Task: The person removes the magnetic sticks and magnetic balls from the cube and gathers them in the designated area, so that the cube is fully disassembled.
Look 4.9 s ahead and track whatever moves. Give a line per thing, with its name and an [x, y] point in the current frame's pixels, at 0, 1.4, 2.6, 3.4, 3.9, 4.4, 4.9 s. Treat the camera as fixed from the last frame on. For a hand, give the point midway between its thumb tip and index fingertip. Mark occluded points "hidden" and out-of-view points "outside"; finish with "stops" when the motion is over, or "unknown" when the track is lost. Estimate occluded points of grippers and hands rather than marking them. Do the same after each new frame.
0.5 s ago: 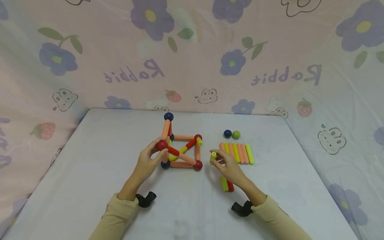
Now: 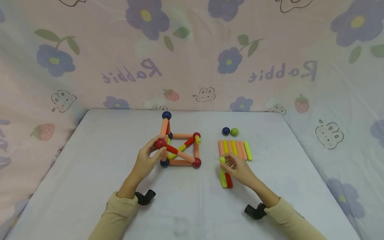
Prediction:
short lime-green magnetic stick: [223, 163] [233, 180] hidden [234, 181] stops
long yellow magnetic stick: [198, 139] [198, 139] [198, 140] [204, 139] [213, 141] [232, 143] [251, 147]
right hand: [223, 164] [234, 176] [197, 138] [204, 140] [214, 137] [232, 141] [252, 146]

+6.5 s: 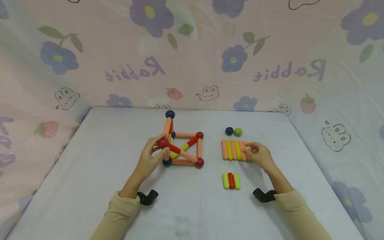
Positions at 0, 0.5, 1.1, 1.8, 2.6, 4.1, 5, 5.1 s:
magnetic stick-and-ball cube structure: [181, 144] [180, 144] [180, 144] [181, 143] [182, 143] [185, 145] [190, 151] [190, 151]
red magnetic ball: [163, 143] [163, 143] [163, 143] [163, 143] [168, 149] [196, 150] [211, 150] [211, 149]
long pink magnetic stick: [167, 127] [167, 127] [167, 127] [167, 127] [167, 132] [178, 142] [191, 151] [192, 150]
long pink magnetic stick: [166, 155] [166, 155] [166, 155] hidden hidden [195, 159] [208, 159] [208, 159]
left hand: [168, 142] [156, 131] [161, 113] [170, 112] [165, 116] [163, 134] [178, 152] [178, 149]
right hand: [247, 149] [211, 151] [174, 145] [162, 144] [168, 149] [193, 150] [206, 151] [206, 151]

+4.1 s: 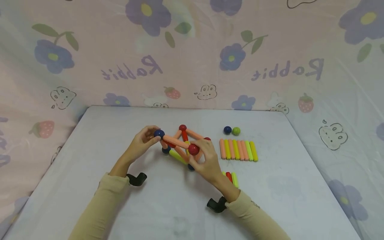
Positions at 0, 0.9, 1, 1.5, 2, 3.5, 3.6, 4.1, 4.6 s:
magnetic stick-and-ball cube structure: [183, 145] [188, 151] stops
red magnetic ball: [194, 149] [209, 150] [209, 150] [208, 149] [210, 149] [235, 140] [239, 138] [248, 130] [245, 132]
long pink magnetic stick: [176, 141] [189, 151] [190, 149] stops
long pink magnetic stick: [193, 159] [206, 159] stops
left hand: [161, 134] [176, 152] [176, 148] stops
right hand: [191, 150] [204, 150] [204, 150] [204, 149] [207, 147] [232, 140] [237, 137] [249, 128] [247, 130]

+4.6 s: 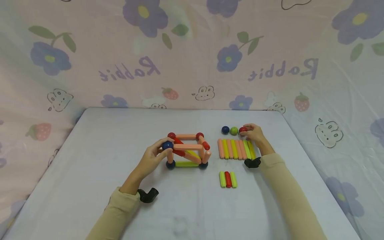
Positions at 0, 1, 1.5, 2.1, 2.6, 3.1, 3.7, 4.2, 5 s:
long pink magnetic stick: [188, 147] [188, 147] [188, 147] [188, 147] [188, 147] [188, 147] [193, 149] [209, 149] [239, 149]
right hand: [245, 130] [248, 128] [232, 133] [190, 146] [177, 150] [176, 149] [184, 151] [202, 147] [236, 148]

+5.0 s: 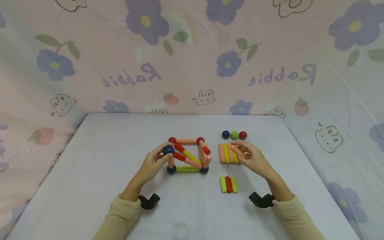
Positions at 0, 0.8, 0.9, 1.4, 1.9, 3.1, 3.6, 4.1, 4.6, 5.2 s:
long pink magnetic stick: [239, 153] [255, 151] [255, 152] stops
right hand: [236, 152] [252, 144] [252, 144] [256, 145] [256, 147] [252, 151] [232, 155] [217, 161] [206, 165] [207, 167]

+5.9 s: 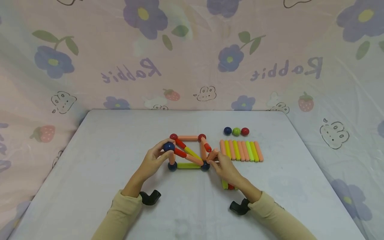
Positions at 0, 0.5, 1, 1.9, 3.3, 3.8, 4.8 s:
long pink magnetic stick: [212, 156] [219, 152] [234, 147] [255, 147] [262, 152] [261, 148] [261, 148]
right hand: [210, 162] [217, 158] [235, 152] [258, 148] [266, 152] [250, 151] [208, 149]

